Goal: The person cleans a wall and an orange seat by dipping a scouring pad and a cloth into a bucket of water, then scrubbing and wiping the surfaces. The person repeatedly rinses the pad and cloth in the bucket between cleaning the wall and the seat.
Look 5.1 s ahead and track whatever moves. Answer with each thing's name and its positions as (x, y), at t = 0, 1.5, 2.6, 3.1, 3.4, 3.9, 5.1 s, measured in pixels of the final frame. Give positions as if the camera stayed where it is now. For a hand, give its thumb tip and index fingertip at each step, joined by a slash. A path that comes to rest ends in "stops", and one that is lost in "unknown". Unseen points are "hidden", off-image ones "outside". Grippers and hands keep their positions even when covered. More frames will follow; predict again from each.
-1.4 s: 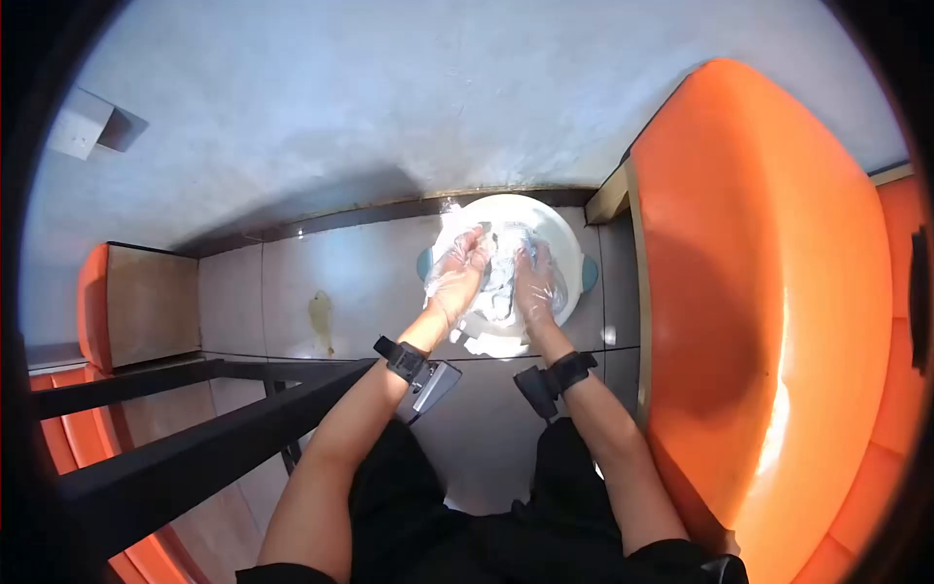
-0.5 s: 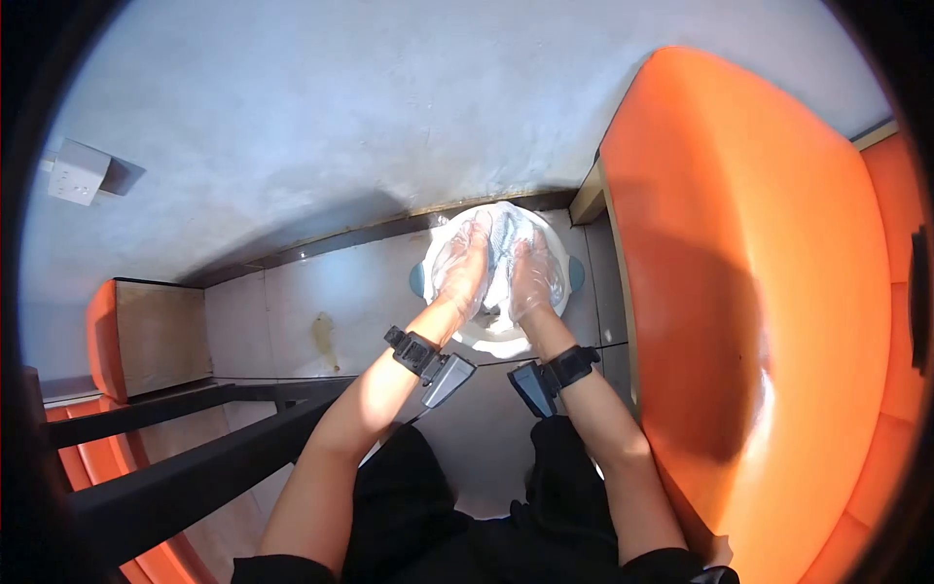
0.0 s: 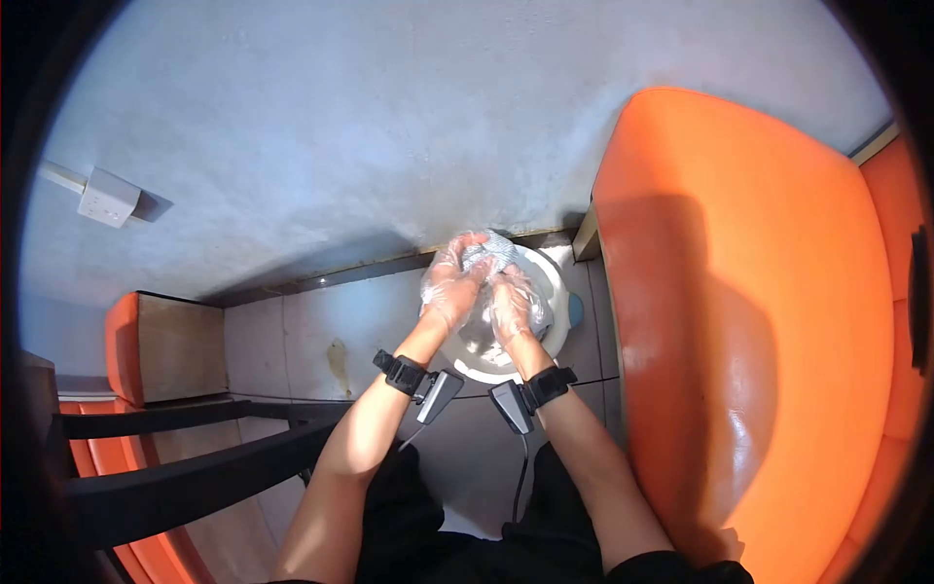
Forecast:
silver mesh scouring pad: (492, 253) (529, 165) (541, 184) (550, 93) (542, 212) (553, 215) (565, 214)
white bucket with blue handles: (504, 312) (500, 311) (526, 308) stops
left hand: (489, 263)/(482, 244) (502, 185)/(543, 164) (521, 207)/(553, 190) (532, 132)/(571, 109) (529, 231)/(547, 217) (537, 230)/(559, 217) (547, 230)/(565, 217)
right hand: (492, 273)/(486, 263) (561, 297)/(564, 299) (590, 297)/(601, 285) (575, 289)/(586, 268) (571, 279)/(582, 253) (563, 272)/(566, 253) (566, 272)/(564, 259)

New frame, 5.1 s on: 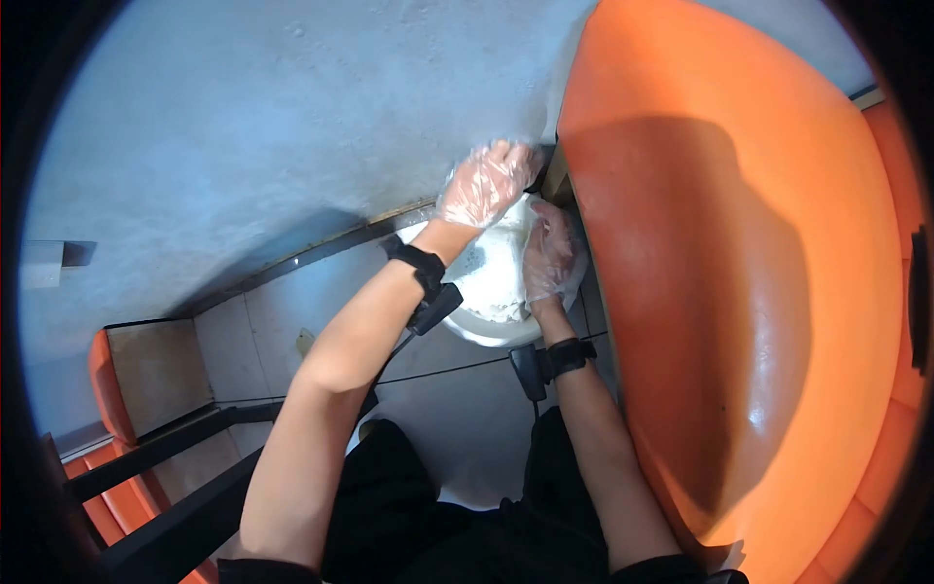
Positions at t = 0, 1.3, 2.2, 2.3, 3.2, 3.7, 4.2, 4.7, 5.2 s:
silver mesh scouring pad: (531, 158) (475, 221) (449, 187) (450, 188) (449, 199) (496, 181) (414, 221) (490, 238) (479, 240)
left hand: (511, 178)/(530, 161) (457, 259)/(461, 211) (413, 243)/(411, 216) (412, 244)/(411, 217) (413, 241)/(412, 218) (415, 237)/(413, 213) (420, 263)/(389, 217) (485, 263)/(481, 230) (478, 261)/(470, 230)
right hand: (539, 224)/(535, 209) (475, 222)/(498, 203) (447, 187)/(465, 176) (454, 189)/(471, 178) (453, 186)/(469, 181) (505, 173)/(525, 170) (409, 208)/(420, 208) (521, 221)/(527, 227) (493, 223)/(487, 218)

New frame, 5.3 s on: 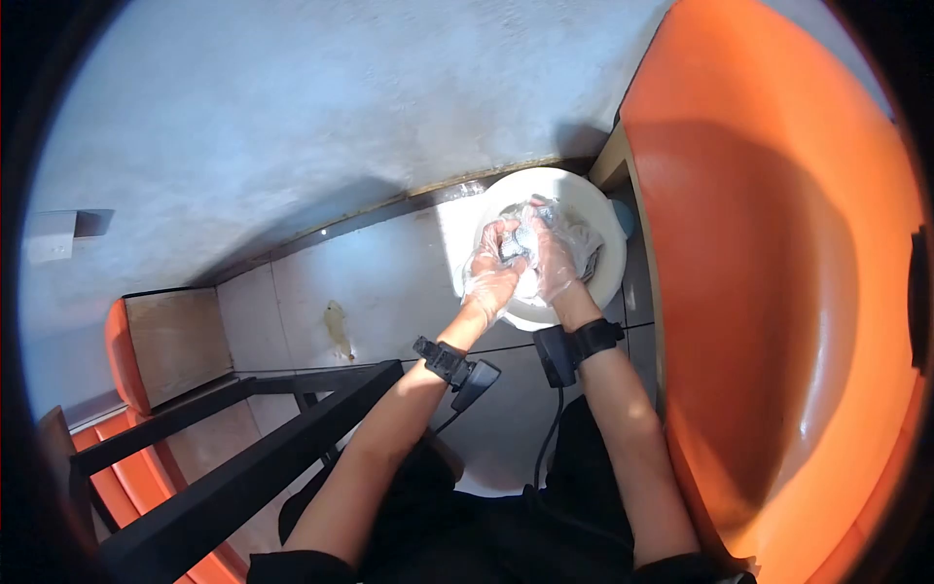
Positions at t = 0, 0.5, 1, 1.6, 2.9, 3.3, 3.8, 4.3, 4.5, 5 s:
silver mesh scouring pad: (524, 231) (530, 250) (517, 149) (505, 110) (551, 153) (591, 120) (568, 125) (554, 208) (549, 206) (543, 236)
left hand: (525, 263)/(516, 226) (531, 261)/(528, 236) (499, 183)/(517, 151) (500, 139)/(514, 116) (539, 175)/(554, 163) (585, 146)/(591, 136) (555, 149)/(589, 130) (544, 231)/(536, 215) (502, 223)/(489, 189) (487, 239)/(482, 224)
right hand: (535, 212)/(525, 206) (561, 215)/(547, 221) (585, 201)/(557, 203) (562, 204)/(551, 211) (556, 213)/(545, 221) (553, 214)/(556, 220) (552, 218)/(546, 225) (556, 203)/(532, 201) (544, 232)/(555, 204) (534, 237)/(540, 222)

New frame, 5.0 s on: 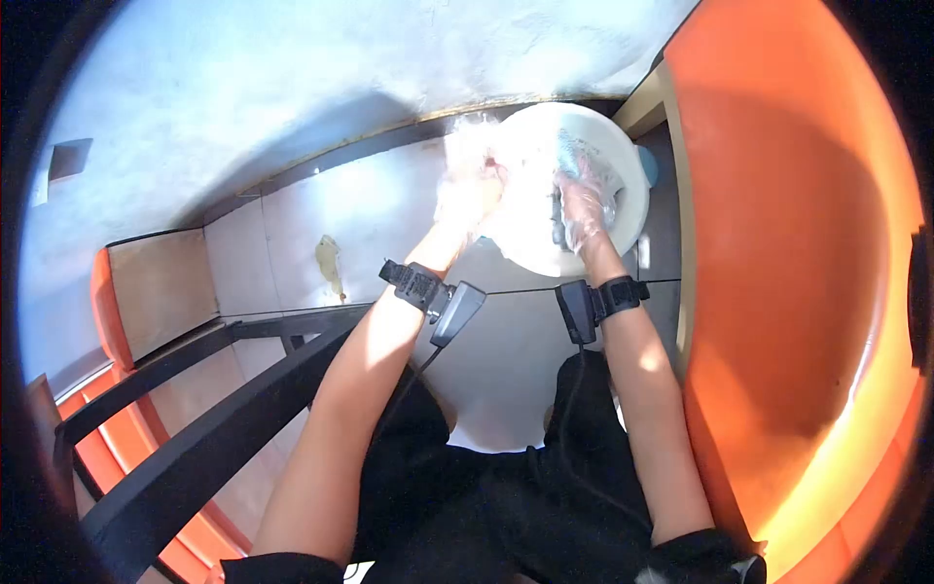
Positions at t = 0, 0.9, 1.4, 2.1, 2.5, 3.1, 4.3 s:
silver mesh scouring pad: (563, 172) (550, 178) (560, 175) (561, 149) outside outside (466, 72)
left hand: (504, 168)/(498, 153) (529, 183)/(523, 148) (550, 174)/(544, 164) (547, 166)/(552, 128) outside (511, 10)/outside (459, 84)/(485, 69)
right hand: (554, 172)/(559, 159) (562, 159)/(549, 157) (564, 158)/(567, 182) (597, 145)/(563, 152) (605, 148)/(578, 146) (586, 157)/(564, 155) (576, 147)/(561, 148)

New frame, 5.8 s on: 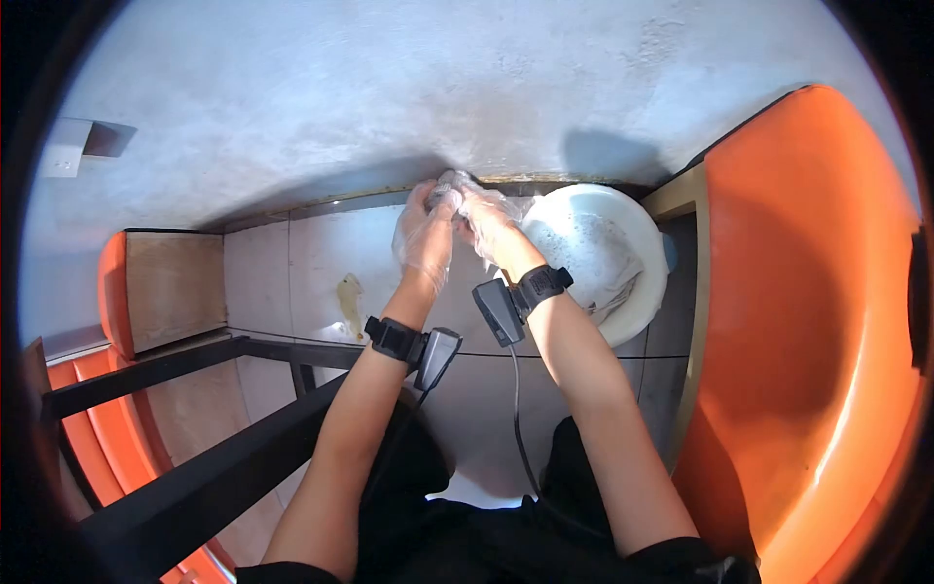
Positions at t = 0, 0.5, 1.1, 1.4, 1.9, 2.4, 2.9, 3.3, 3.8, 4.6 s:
silver mesh scouring pad: (451, 191) (584, 186) (548, 189) (577, 184) (493, 193) (394, 36) (504, 127) (502, 153) (524, 185) (550, 186)
left hand: (452, 195)/(439, 182) (588, 190)/(568, 177) (554, 197)/(531, 175) (568, 199)/(548, 188) (494, 207)/(478, 168) (378, 95)/(378, 43) (496, 151)/(508, 128) (499, 164)/(493, 137) (520, 190)/(530, 179) (540, 199)/(550, 174)
right hand: (457, 182)/(446, 195) (604, 174)/(582, 182) (576, 179)/(557, 180) (595, 169)/(582, 177) (489, 221)/(480, 211) (578, 207)/(572, 180) (592, 202)/(583, 189) (598, 218)/(589, 209) (587, 221)/(578, 216) (609, 206)/(590, 196)

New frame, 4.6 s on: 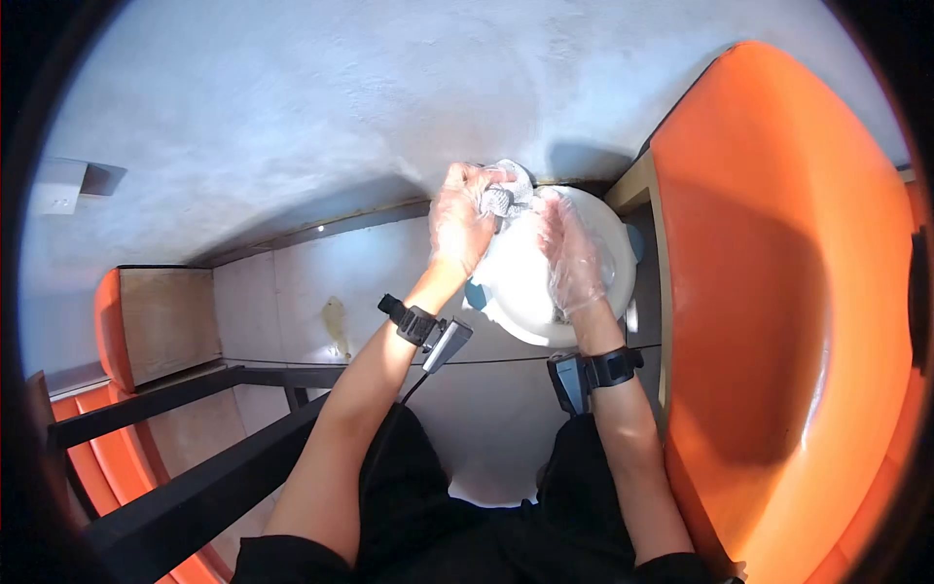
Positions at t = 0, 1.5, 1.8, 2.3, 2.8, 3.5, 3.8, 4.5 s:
silver mesh scouring pad: (504, 191) (571, 97) (606, 43) (560, 131) (601, 87) (580, 126) (626, 82) (544, 188)
left hand: (496, 204)/(502, 180) (554, 141)/(604, 124) (574, 89)/(643, 78) (556, 166)/(583, 150) (604, 136)/(644, 119) (581, 173)/(607, 153) (600, 116)/(654, 108) (537, 212)/(536, 176)
right hand: (562, 202)/(545, 196) (613, 176)/(587, 161) (617, 182)/(592, 171) (617, 184)/(599, 171) (694, 162)/(669, 107) (617, 174)/(599, 155) (593, 196)/(573, 184) (565, 191)/(559, 174)

